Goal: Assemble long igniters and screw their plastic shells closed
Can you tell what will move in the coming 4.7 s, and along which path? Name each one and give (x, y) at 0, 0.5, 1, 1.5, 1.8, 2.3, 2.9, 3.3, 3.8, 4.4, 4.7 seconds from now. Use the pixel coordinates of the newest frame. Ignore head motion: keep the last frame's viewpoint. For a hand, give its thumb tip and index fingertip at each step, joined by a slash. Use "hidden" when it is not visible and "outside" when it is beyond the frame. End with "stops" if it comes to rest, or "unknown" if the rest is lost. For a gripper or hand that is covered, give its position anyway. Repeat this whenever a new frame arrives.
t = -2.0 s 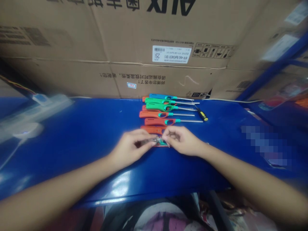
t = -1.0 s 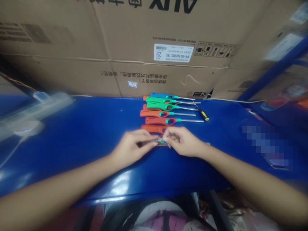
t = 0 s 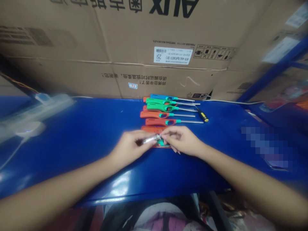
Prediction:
left hand: (155, 142)/(158, 136) (156, 141)/(158, 138) (156, 142)/(158, 139) (152, 145)/(157, 142) (148, 145)/(153, 144) (148, 145)/(152, 143) (148, 144)/(151, 142) (145, 144)/(148, 144) (146, 145)/(148, 145) (149, 146)/(151, 146) (150, 146)/(152, 147)
right hand: (160, 138)/(161, 138) (159, 136)/(164, 139) (159, 137)/(164, 140) (167, 147)/(168, 144) (172, 148)/(172, 147) (171, 148)/(172, 147) (172, 143)/(171, 146) (174, 144)/(172, 146) (171, 143)/(173, 147) (167, 145)/(162, 143) (166, 150)/(155, 145)

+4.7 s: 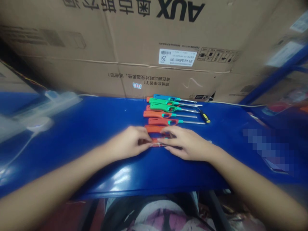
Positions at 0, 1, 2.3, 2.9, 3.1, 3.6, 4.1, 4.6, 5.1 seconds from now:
orange long igniter: (160, 144) (164, 142) (163, 145) (162, 144) (162, 144) (161, 142) (161, 140) (161, 137) (159, 143)
orange plastic shell half: (156, 129) (160, 129) (161, 140) (160, 142) (160, 142) (160, 139) (160, 139) (159, 136) (157, 142)
left hand: (153, 144)/(154, 145) (152, 146)/(153, 144) (152, 146)/(157, 139) (152, 148)/(154, 143) (152, 148)/(154, 142) (152, 144)/(154, 141) (154, 143)/(157, 142) (156, 131)/(156, 135) (157, 150)/(160, 142)
right hand: (168, 148)/(158, 143) (174, 132)/(169, 132) (171, 145)/(167, 137) (167, 148)/(164, 139) (167, 148)/(164, 140) (169, 145)/(163, 140) (168, 142)/(166, 141) (166, 145)/(162, 131) (167, 146)/(161, 141)

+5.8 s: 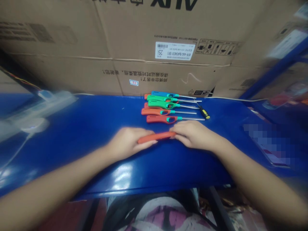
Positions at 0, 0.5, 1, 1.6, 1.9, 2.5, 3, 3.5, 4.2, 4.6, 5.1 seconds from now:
orange long igniter: (160, 136) (162, 132) (160, 130) (156, 132) (157, 134) (160, 132) (165, 134) (166, 135) (161, 137) (162, 138) (172, 141)
orange plastic shell half: (157, 135) (159, 131) (157, 129) (153, 132) (154, 134) (157, 131) (162, 134) (162, 135) (160, 137) (161, 137) (169, 141)
black and yellow screwdriver: (204, 112) (204, 112) (204, 112) (204, 112) (204, 112) (204, 112) (204, 112) (203, 110) (150, 116) (138, 109) (176, 98)
left hand: (154, 143)/(156, 137) (151, 136)/(153, 132) (152, 136)/(154, 130) (153, 137)/(150, 137) (153, 139)/(150, 138) (153, 137)/(156, 131) (152, 140)/(157, 130) (151, 140)/(155, 130) (154, 144)/(159, 134) (151, 145)/(160, 134) (156, 149)/(165, 140)
right hand: (173, 135)/(171, 137) (178, 133)/(176, 128) (176, 128)/(176, 129) (173, 133)/(171, 133) (172, 134)/(172, 136) (175, 132)/(177, 132) (182, 133)/(185, 133) (199, 112)/(201, 107) (153, 117)/(147, 114) (140, 111)/(135, 108) (185, 88)/(180, 94)

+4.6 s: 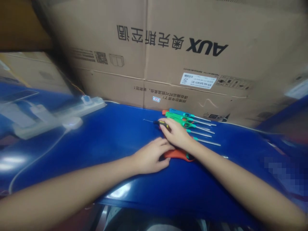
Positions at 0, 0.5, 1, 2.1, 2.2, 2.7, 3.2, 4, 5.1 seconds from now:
orange long igniter: (179, 155) (188, 160) stops
orange plastic shell half: (177, 154) (185, 160) stops
black and yellow screwdriver: (163, 124) (203, 122) (200, 134) (206, 136) (207, 137) (205, 137) (204, 136) (204, 138) (205, 139)
left hand: (168, 160)/(178, 151) (173, 166)/(182, 157) (168, 143)/(173, 140) (171, 139)/(172, 146) (173, 141)/(173, 146) (173, 148)/(173, 146) (172, 152)/(172, 146) (172, 154)/(175, 146) (172, 152)/(171, 152)
right hand: (161, 125)/(157, 122) (211, 115)/(203, 118) (206, 125)/(199, 130) (213, 132)/(207, 133) (212, 133)/(207, 134) (211, 132)/(207, 133) stops

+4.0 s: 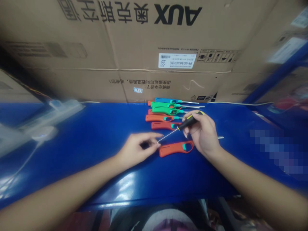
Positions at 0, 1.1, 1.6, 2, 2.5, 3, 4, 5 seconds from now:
black and yellow screwdriver: (186, 123) (186, 124) (185, 126) (189, 128) (172, 124) (176, 126) (172, 130) (172, 130)
left hand: (159, 146)/(162, 137) (159, 143)/(159, 143) (159, 143)/(158, 144) (160, 144)/(160, 144) (166, 150)/(164, 151) (166, 158)/(166, 143) (162, 157)/(166, 147) (162, 158)/(166, 148)
right hand: (192, 114)/(189, 118) (192, 115)/(189, 118) (188, 116)/(186, 117) (185, 130)/(195, 107) (167, 137)/(163, 109) (170, 139)/(171, 110) (167, 142)/(166, 116) (167, 139)/(166, 116)

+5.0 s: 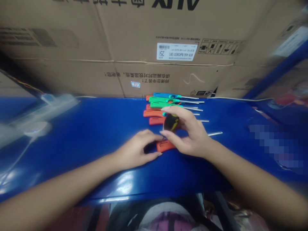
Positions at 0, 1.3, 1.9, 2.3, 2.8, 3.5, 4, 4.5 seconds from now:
orange long igniter: (170, 145) (172, 145) (175, 146) (178, 141) stops
orange plastic shell half: (168, 145) (170, 145) (174, 146) (176, 141) stops
black and yellow screwdriver: (169, 125) (175, 124) (171, 124) (176, 121) (175, 130) (181, 129) (177, 125) (176, 124)
left hand: (159, 153)/(164, 143) (160, 154)/(165, 142) (166, 155)/(171, 145) (168, 151)/(175, 141) (169, 151)/(171, 145) (170, 151)/(174, 143) stops
right hand: (164, 134)/(163, 109) (165, 129)/(165, 114) (176, 121)/(161, 109) (181, 115)/(167, 104) (176, 130)/(164, 122) (182, 126)/(169, 114) (183, 120)/(163, 111) (177, 124)/(165, 111)

